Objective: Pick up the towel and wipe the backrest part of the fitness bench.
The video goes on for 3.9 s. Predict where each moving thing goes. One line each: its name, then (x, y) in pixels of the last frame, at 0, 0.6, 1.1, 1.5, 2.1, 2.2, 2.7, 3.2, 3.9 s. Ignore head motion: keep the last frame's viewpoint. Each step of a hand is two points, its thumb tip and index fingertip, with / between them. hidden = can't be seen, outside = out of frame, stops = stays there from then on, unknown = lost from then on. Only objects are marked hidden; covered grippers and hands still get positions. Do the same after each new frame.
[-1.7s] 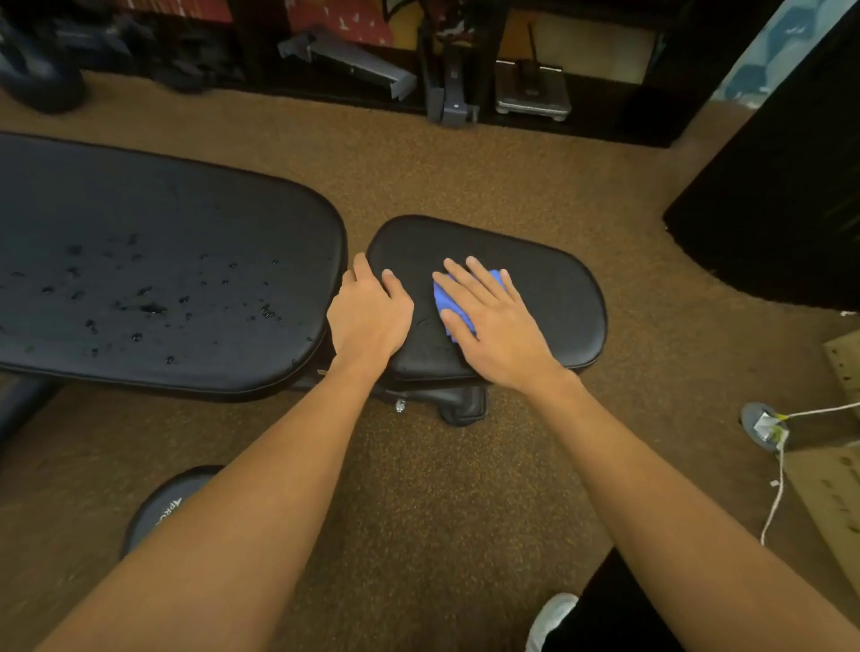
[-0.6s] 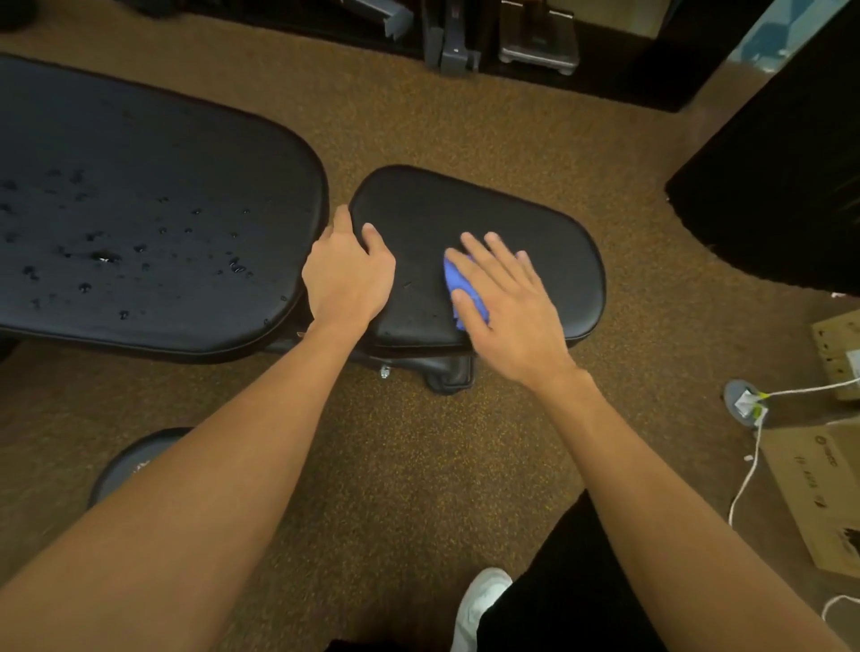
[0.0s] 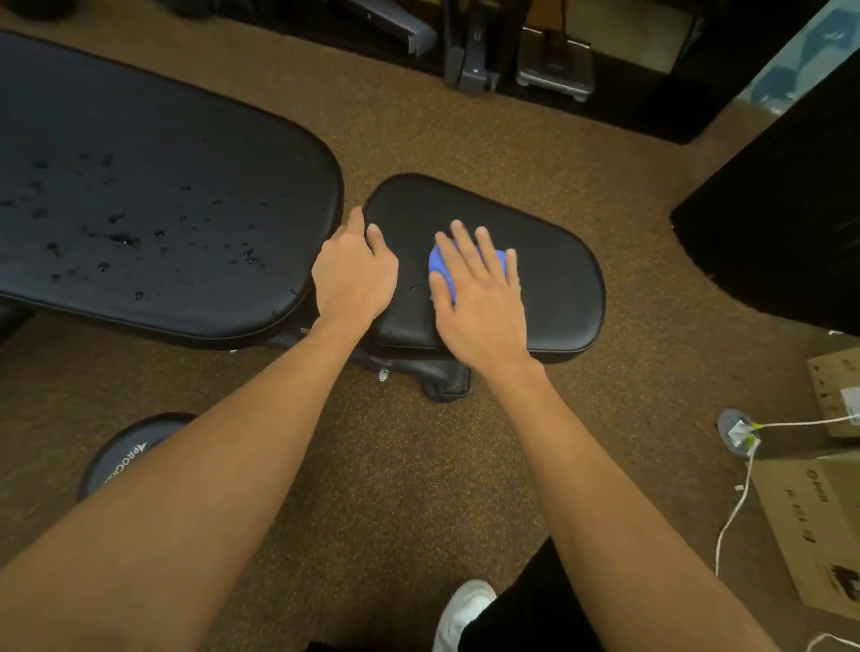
blue towel: (460, 274) (449, 303) (438, 288) (434, 263) (445, 294) (455, 270) (443, 275) (417, 260) (381, 280)
left hand: (368, 226)/(352, 203) (367, 229)/(353, 206) (368, 230)/(354, 206) (365, 229)/(354, 207) (360, 232)/(362, 211) (361, 233)/(363, 210) (350, 260)/(347, 232) (342, 277)/(342, 244) (342, 298)/(343, 258)
right hand: (437, 273)/(444, 236) (442, 304)/(437, 263) (430, 294)/(424, 252) (419, 270)/(418, 232) (441, 300)/(428, 260) (453, 275)/(449, 237) (439, 278)/(437, 240) (412, 258)/(408, 223) (371, 286)/(354, 253)

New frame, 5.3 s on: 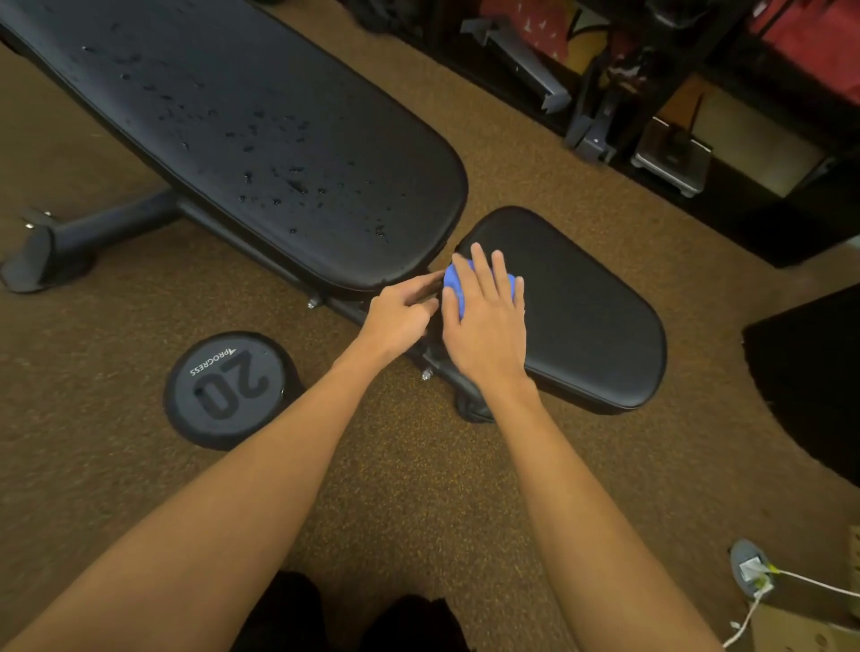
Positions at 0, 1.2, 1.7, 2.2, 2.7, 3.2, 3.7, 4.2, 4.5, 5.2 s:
blue towel: (468, 290) (529, 312) (505, 317) (498, 314) (458, 282) (446, 281) (457, 332) (473, 345) (506, 360) (438, 293)
left hand: (431, 301)/(441, 269) (426, 307)/(440, 280) (476, 292)/(488, 270) (517, 317)/(475, 275) (481, 278)/(448, 279) (461, 271)/(452, 291) (467, 321)/(426, 316) (479, 336)/(441, 343) (519, 343)/(462, 354) (449, 284)/(437, 292)
right hand: (455, 288)/(465, 258) (513, 311)/(528, 285) (557, 305)/(556, 282) (582, 287)/(589, 268) stops

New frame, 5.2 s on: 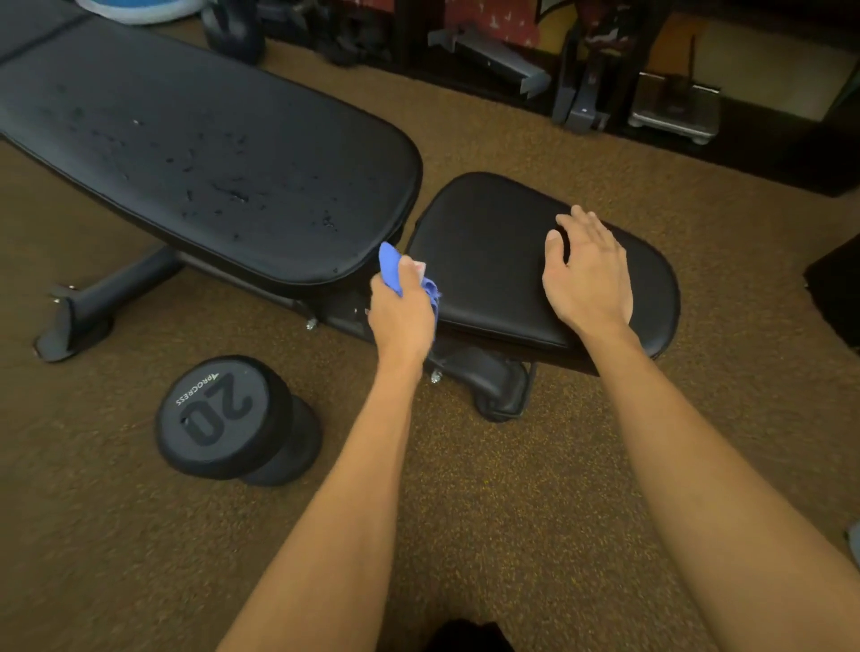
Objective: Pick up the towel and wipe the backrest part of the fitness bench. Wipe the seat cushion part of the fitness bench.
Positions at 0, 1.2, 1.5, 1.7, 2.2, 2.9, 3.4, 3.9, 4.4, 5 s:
blue towel: (399, 274) (352, 254) (322, 251) (303, 245) (299, 230) (313, 234) (310, 241) (301, 238) (330, 225) (275, 238)
left hand: (404, 260)/(402, 275) (326, 211)/(327, 207) (310, 232)/(308, 229) (294, 229)/(285, 223) (271, 184)/(287, 182) (289, 159)/(291, 134) (290, 159)/(291, 133) (251, 158)/(249, 129) (250, 155)/(248, 129) (245, 153)/(247, 129)
right hand: (556, 233)/(564, 216) (391, 214)/(372, 234) (347, 233)/(348, 233) (328, 231)/(339, 216) (315, 230)/(342, 200) (296, 231)/(329, 210) (295, 243)/(328, 217) (287, 237)/(310, 210) (322, 221)/(346, 199) (264, 240)/(283, 212)

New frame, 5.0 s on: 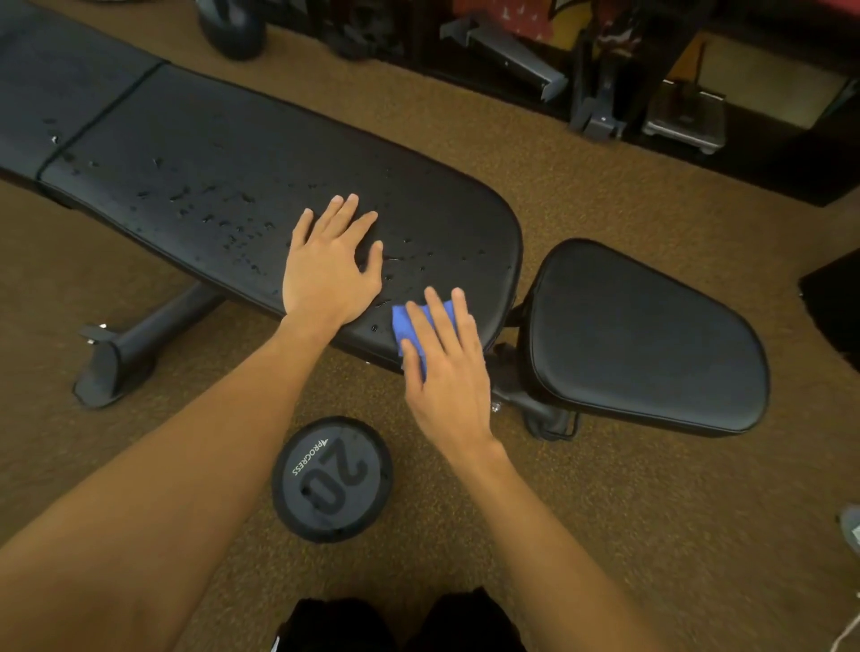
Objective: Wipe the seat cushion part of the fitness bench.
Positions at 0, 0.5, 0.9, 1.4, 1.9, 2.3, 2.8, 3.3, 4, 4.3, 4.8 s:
blue towel: (418, 331) (440, 324) (440, 331) (445, 321) (472, 291) (489, 252) (486, 235) (479, 243) (473, 257) (456, 277) (461, 253)
right hand: (412, 337)/(420, 302) (434, 328)/(448, 296) (432, 335)/(448, 301) (445, 325)/(448, 289) (466, 302)/(485, 267) (487, 256)/(509, 237) (485, 238)/(506, 220) (473, 245)/(488, 221) (471, 259)/(476, 232) (456, 281)/(452, 247) (454, 254)/(452, 225)

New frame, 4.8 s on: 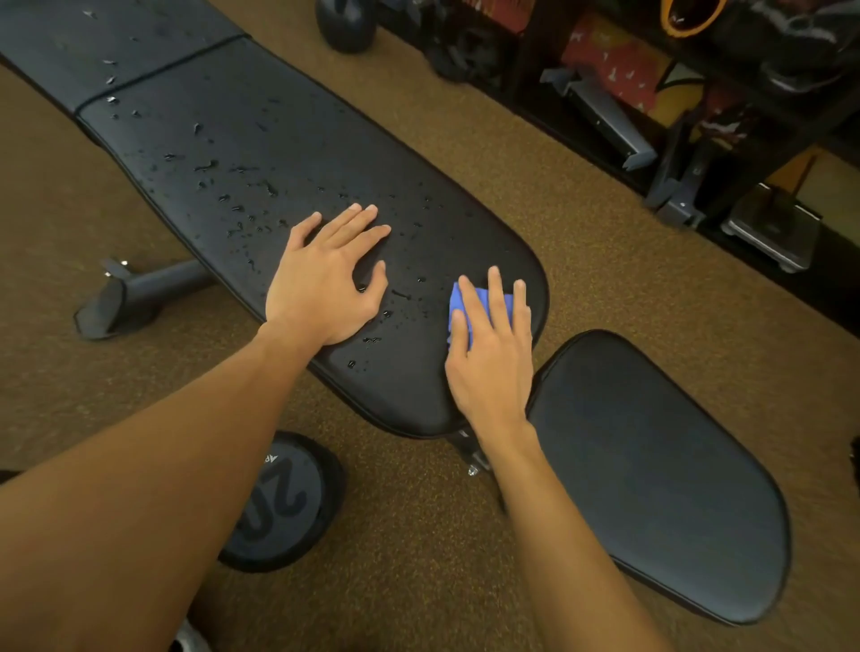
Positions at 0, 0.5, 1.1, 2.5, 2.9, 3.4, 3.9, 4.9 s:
blue towel: (473, 311) (445, 296) (423, 325) (474, 275) (483, 263) (468, 263) (466, 276) (495, 260)
left hand: (379, 258)/(381, 220) (375, 256)/(380, 221) (364, 253)/(377, 223) (390, 247)/(387, 204) stops
right hand: (464, 311)/(473, 278) (428, 300)/(436, 262) (427, 331)/(418, 292) (465, 277)/(473, 244) (478, 267)/(488, 235) (464, 266)/(471, 231) (467, 277)/(470, 241) (496, 260)/(504, 231)

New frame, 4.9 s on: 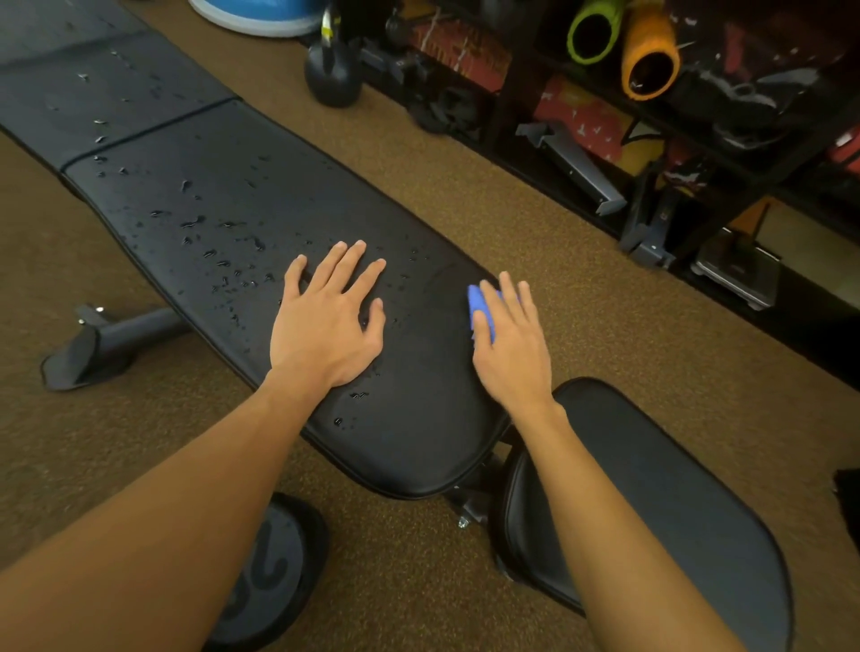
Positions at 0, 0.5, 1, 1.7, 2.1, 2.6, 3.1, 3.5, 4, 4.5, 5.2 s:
blue towel: (481, 311) (428, 329) (417, 338) (523, 328) (524, 319) (504, 287) (481, 264) (439, 235) (436, 233) (463, 257) (410, 306)
left hand: (377, 297)/(374, 256) (369, 294)/(373, 257) (361, 295)/(370, 260) (383, 291)/(375, 252) (382, 290)/(374, 251) (384, 289)/(376, 250) (383, 286)/(375, 247) (383, 287)/(375, 247) (383, 287)/(375, 246) (381, 286)/(375, 245) (319, 265)/(313, 231)
right hand: (483, 311)/(490, 282) (430, 332)/(429, 294) (418, 343)/(415, 305) (508, 281)/(500, 301) (507, 282)/(491, 290) (486, 258)/(471, 265) (457, 227)/(445, 236) (421, 211)/(432, 233) (408, 203)/(420, 221) (454, 241)/(443, 236) (406, 311)/(399, 276)

